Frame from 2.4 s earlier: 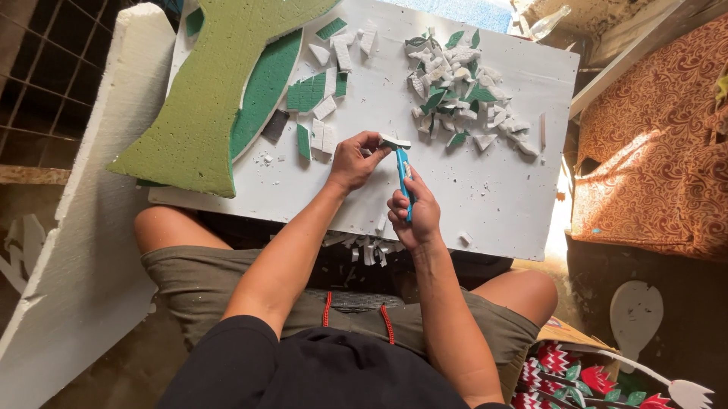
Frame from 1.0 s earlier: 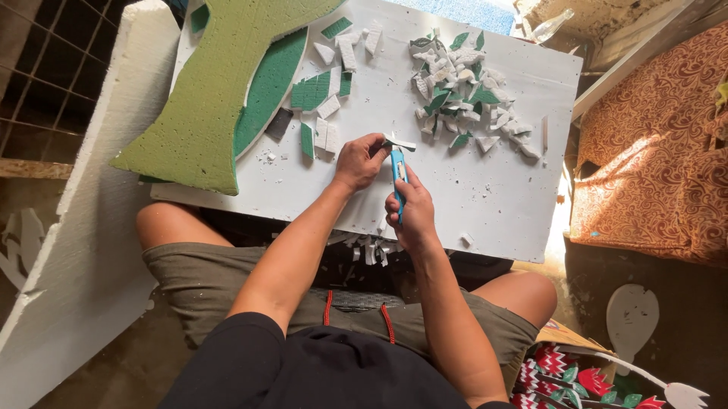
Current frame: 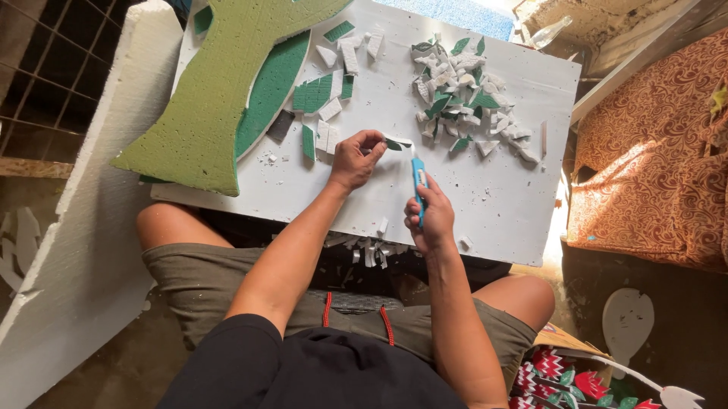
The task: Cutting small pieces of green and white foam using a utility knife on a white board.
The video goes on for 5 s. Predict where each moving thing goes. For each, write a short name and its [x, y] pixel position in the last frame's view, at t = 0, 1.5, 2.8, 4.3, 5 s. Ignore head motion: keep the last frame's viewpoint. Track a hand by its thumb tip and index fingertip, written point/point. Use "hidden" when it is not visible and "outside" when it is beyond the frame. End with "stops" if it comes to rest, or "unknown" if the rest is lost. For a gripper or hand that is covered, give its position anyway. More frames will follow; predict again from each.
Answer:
blue utility knife: [419, 182] [399, 171] [420, 139] [411, 185] [411, 187]
left hand: [386, 144]/[385, 139] [388, 148]/[387, 144] [390, 155]/[393, 142] [389, 159]/[395, 152] [388, 160]/[397, 151]
right hand: [421, 187]/[424, 172] [399, 190]/[401, 159] [396, 154]/[407, 148] [410, 199]/[413, 173] [413, 203]/[414, 177]

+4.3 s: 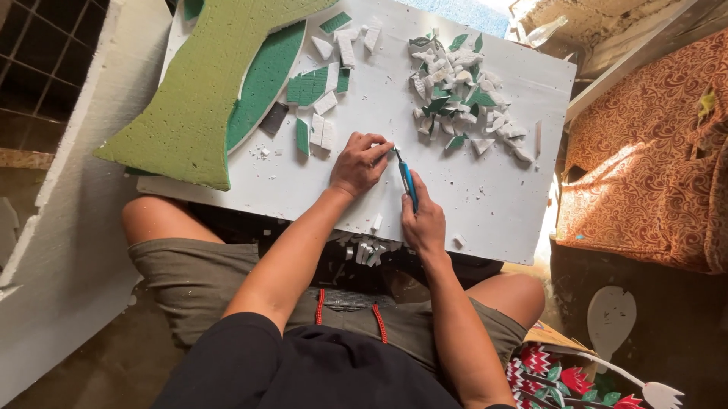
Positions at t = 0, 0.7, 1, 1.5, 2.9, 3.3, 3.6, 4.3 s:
blue utility knife: [407, 182] [407, 184] [406, 181] [412, 211] [453, 167] [451, 168] [458, 169] [423, 180]
small green and white foam piece: [342, 81] [342, 81] [342, 81] [342, 81] [349, 72] [367, 104] [387, 152] [387, 155]
left hand: [385, 155]/[391, 148] [384, 156]/[393, 147] [385, 155]/[393, 146] [384, 155]/[391, 146] [385, 95]/[382, 84] [360, 116]/[363, 110] [373, 160]/[383, 153] [390, 163]/[386, 145]
right hand: [406, 197]/[410, 170] [409, 200]/[411, 174] [407, 199]/[408, 172] [410, 230]/[410, 204] [447, 172]/[448, 181] [445, 172]/[446, 180] [448, 175]/[449, 185] [409, 187]/[408, 190]

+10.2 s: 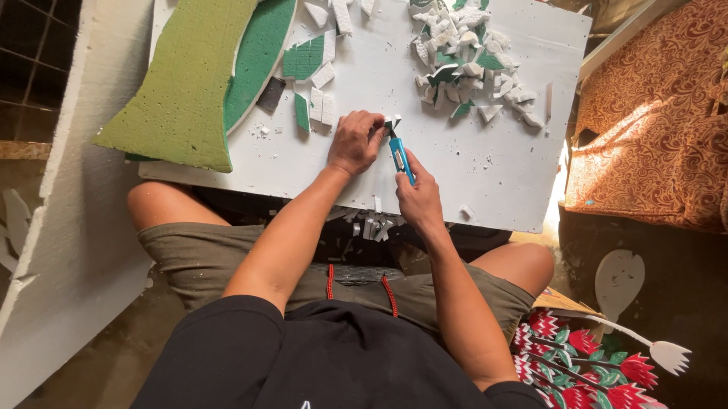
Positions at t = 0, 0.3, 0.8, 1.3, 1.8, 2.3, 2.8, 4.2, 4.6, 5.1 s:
blue utility knife: [399, 157] [399, 155] [412, 172] [402, 161] [400, 161] [398, 157] [419, 131] [395, 156] stops
right hand: [401, 178]/[403, 152] [398, 175]/[402, 148] [413, 192]/[417, 168] [403, 176]/[405, 156] [402, 174]/[404, 156] [400, 167]/[401, 152] [400, 141]/[411, 133] [391, 178]/[402, 146] [392, 177]/[402, 146] [397, 182]/[406, 148]

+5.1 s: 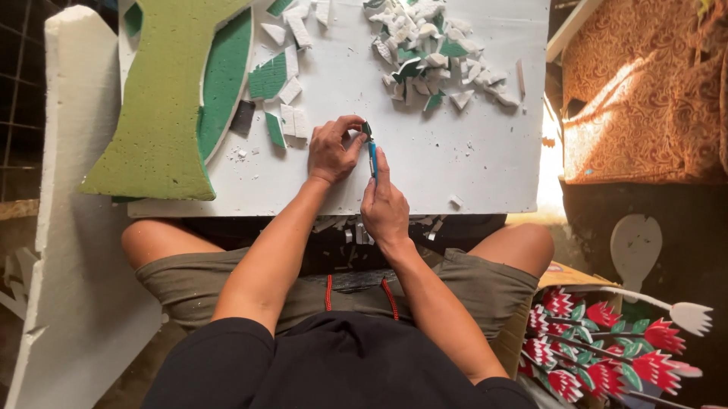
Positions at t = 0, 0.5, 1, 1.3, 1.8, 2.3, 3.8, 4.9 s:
blue utility knife: [373, 160] [378, 160] [385, 150] [380, 157] [376, 159] [375, 161] [373, 156] [372, 156]
right hand: [374, 184]/[378, 148] [381, 185]/[382, 148] [383, 169]/[390, 137] [383, 165]/[388, 145] [379, 165]/[382, 146] [380, 168]/[382, 147] [377, 164]/[378, 144] [375, 163]/[377, 143]

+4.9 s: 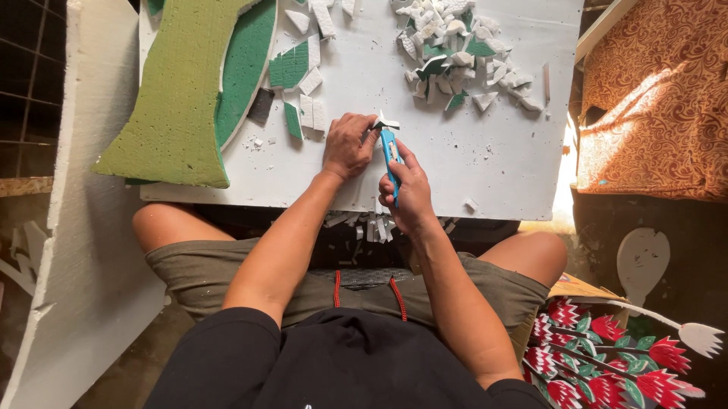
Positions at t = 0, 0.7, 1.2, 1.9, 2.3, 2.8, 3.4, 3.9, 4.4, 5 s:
blue utility knife: [390, 153] [393, 153] [416, 156] [389, 158] [387, 157] [384, 144] [395, 107] [427, 153] [448, 138] [449, 136]
small green and white foam piece: [387, 125] [390, 125] [383, 126] [385, 129] [384, 130] [385, 129] [385, 134] [378, 124] [376, 117] [381, 106]
left hand: [378, 127]/[377, 129] [378, 126]/[377, 125] [374, 122]/[370, 126] [375, 123]/[371, 126] [375, 126]/[372, 126] [376, 127]/[373, 127] [381, 132]/[375, 130] [368, 120]/[372, 111] [368, 119]/[367, 115] [376, 118]/[380, 103]
right hand: [393, 161]/[395, 140] [397, 159]/[398, 139] [417, 164]/[423, 148] [389, 183]/[393, 146] [390, 184]/[391, 146] [389, 173]/[388, 138] [384, 132]/[391, 114] [415, 171]/[419, 158] [441, 145]/[447, 141] [445, 152]/[454, 131]

